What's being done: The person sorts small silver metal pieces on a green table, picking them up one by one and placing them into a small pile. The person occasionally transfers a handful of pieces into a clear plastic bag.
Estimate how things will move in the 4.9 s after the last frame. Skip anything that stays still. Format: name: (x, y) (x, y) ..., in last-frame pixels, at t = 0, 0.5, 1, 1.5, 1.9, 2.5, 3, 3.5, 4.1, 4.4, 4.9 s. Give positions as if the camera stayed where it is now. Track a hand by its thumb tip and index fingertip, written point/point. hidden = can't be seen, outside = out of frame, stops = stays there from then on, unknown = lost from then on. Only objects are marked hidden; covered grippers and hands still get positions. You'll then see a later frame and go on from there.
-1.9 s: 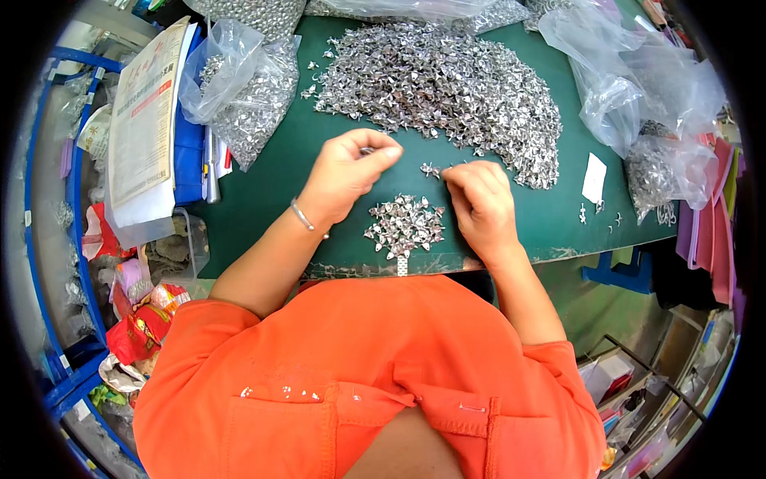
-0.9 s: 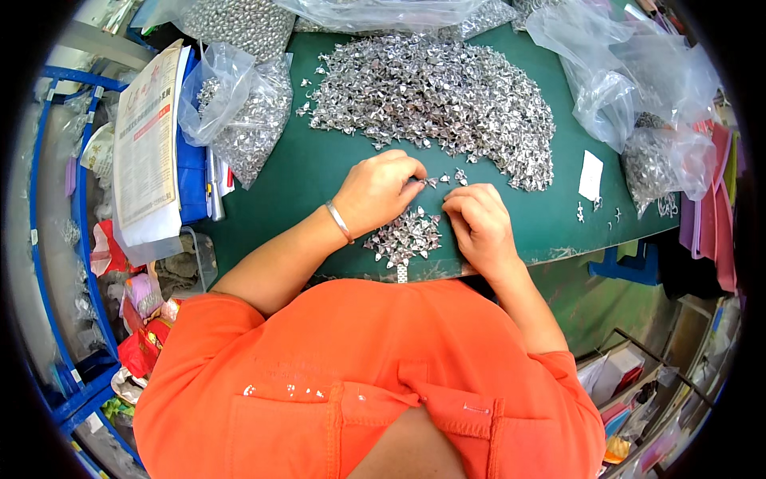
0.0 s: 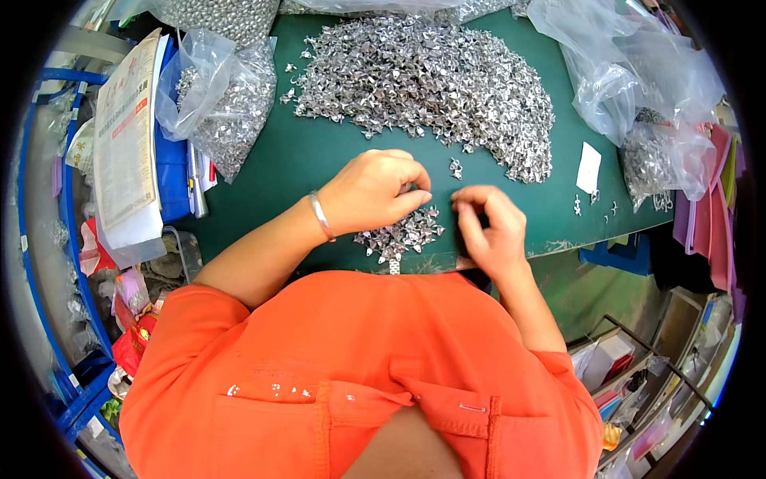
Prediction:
handful of silver metal pieces: hidden (364, 171) (356, 165) (359, 164) (362, 166) (358, 164) (357, 165) (357, 163) (370, 191) (374, 193) (362, 177)
small silver metal piece: hidden hidden hidden hidden (446, 179) (457, 192) (451, 204) (447, 219) stops
left hand: (424, 194)/(422, 189) (394, 165)/(395, 167) (388, 153)/(394, 154) (388, 155)/(393, 158) (391, 160)/(396, 162) (387, 156)/(393, 157) (387, 156)/(393, 157) (387, 156)/(393, 157) (384, 158)/(407, 171) (385, 159)/(407, 187) (372, 145)/(392, 161)
right hand: (461, 205)/(462, 200) (468, 198)/(466, 195) (449, 212)/(447, 208) (432, 194)/(416, 178) (476, 180)/(456, 157) (465, 204)/(461, 200) (457, 205)/(457, 197) (459, 195)/(456, 187) (463, 200)/(465, 195) (460, 169)/(456, 163) (479, 189)/(475, 188)

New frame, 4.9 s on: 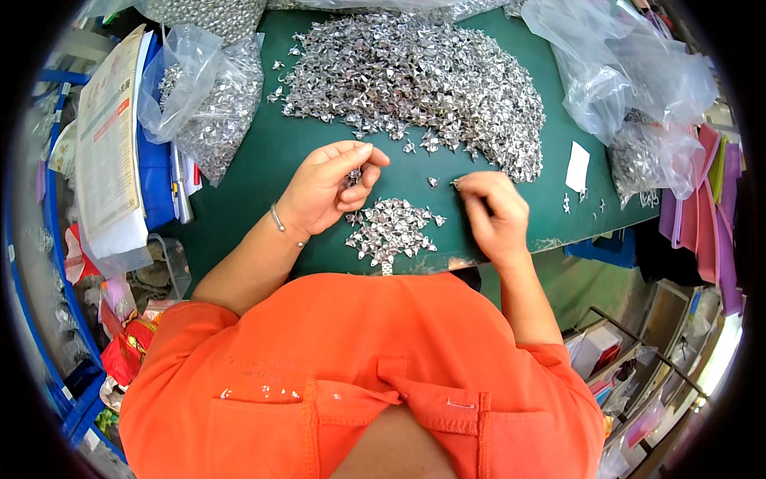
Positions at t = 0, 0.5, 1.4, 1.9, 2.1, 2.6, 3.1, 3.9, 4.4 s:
small silver metal piece: (432, 182) (432, 182) (437, 204) hidden hidden hidden hidden hidden hidden
small silver metal piece: (455, 183) (437, 216) hidden hidden hidden hidden hidden hidden hidden
right hand: (470, 189)/(466, 189) (443, 213)/(446, 204) (442, 206)/(443, 196) (468, 163)/(452, 149) (437, 181)/(434, 174) (474, 176)/(473, 171) (418, 156)/(420, 150) (407, 184)/(409, 178) (424, 159)/(419, 155)

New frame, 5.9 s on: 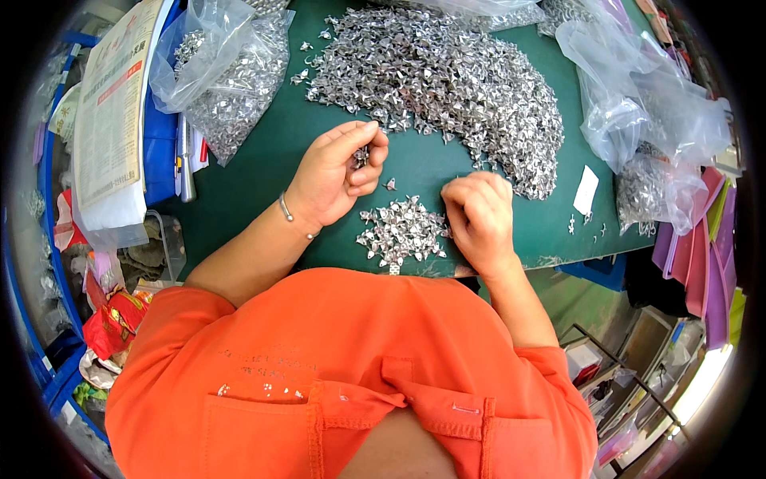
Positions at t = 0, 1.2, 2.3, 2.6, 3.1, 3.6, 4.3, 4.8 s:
handful of silver metal pieces: (360, 156) (360, 157) (360, 157) (360, 156) (359, 156) (366, 168) (377, 185) (370, 179)
small silver metal piece: hidden (471, 175) (471, 175) (471, 175) (467, 180) (458, 191) (418, 193) hidden
right hand: (447, 198)/(446, 191) (461, 204)/(463, 200) (464, 201)/(463, 198) (464, 204)/(469, 196) (473, 187)/(474, 181) (463, 199)/(467, 192) (437, 194)/(447, 169) (488, 184)/(481, 168)

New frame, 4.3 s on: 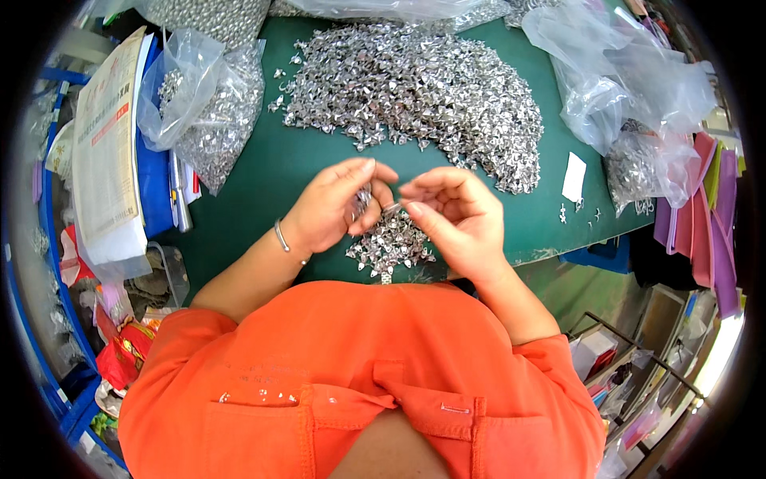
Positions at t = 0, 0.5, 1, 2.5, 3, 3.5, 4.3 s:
handful of silver metal pieces: (360, 200) (353, 195) (347, 191) (346, 190) (352, 196) stops
left hand: (365, 160)/(390, 178) (379, 185)/(394, 183) (363, 161)/(383, 162) (362, 162)/(382, 163) (366, 167)/(390, 172) (366, 162)/(385, 189) (369, 166)/(387, 188)
right hand: (418, 202)/(425, 177) (471, 186)/(461, 171) (446, 210)/(446, 209) (446, 209)/(449, 206) (441, 221)/(443, 214) (453, 190)/(451, 185) (449, 198)/(454, 193)

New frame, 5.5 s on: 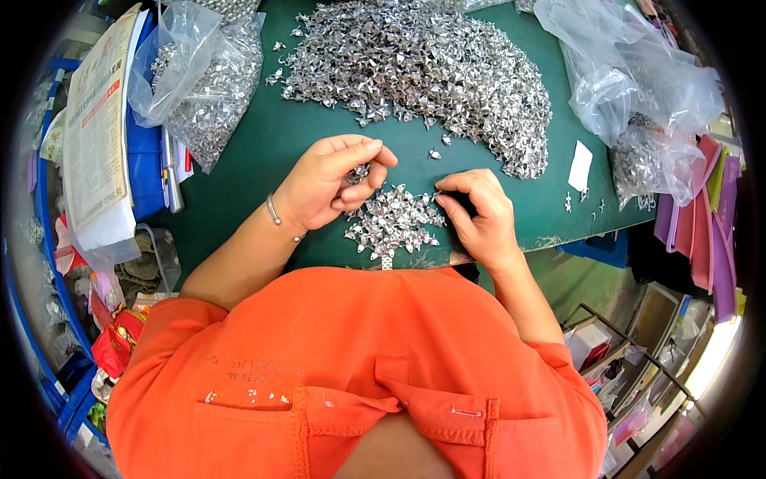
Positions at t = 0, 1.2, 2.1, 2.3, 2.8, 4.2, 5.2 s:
small silver metal piece: (434, 153) (440, 170) hidden hidden hidden hidden hidden
small silver metal piece: hidden hidden (458, 153) (458, 153) (463, 160) (436, 202) hidden
right hand: (439, 199)/(443, 186) (444, 175)/(448, 168) (475, 163)/(475, 161) (478, 159)/(479, 158) (466, 178)/(466, 175) (445, 198)/(447, 195) (455, 156)/(454, 150)

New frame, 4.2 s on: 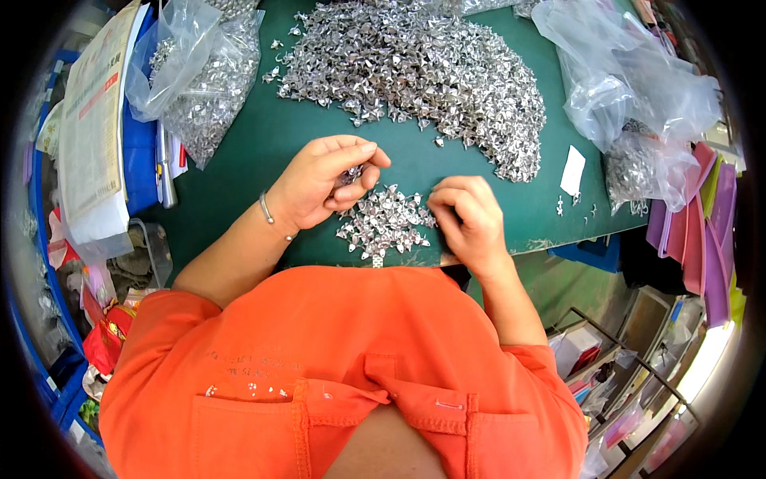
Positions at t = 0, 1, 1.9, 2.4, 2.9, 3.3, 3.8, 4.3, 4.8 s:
handful of silver metal pieces: (349, 175) (352, 174) (346, 166) (342, 161) (329, 147) stops
small silver metal piece: hidden (426, 149) (439, 159) (401, 197) hidden hidden hidden hidden hidden
small silver metal piece: hidden hidden hidden hidden hidden (430, 155) (429, 174) (431, 183) (427, 203)
right hand: (438, 201)/(439, 197) (448, 158)/(448, 153) (456, 159)/(456, 154) (410, 199)/(408, 190) (444, 169)/(421, 144) (445, 162)/(445, 155) (434, 177)/(439, 175) (437, 190)/(439, 186) (429, 205)/(432, 194)

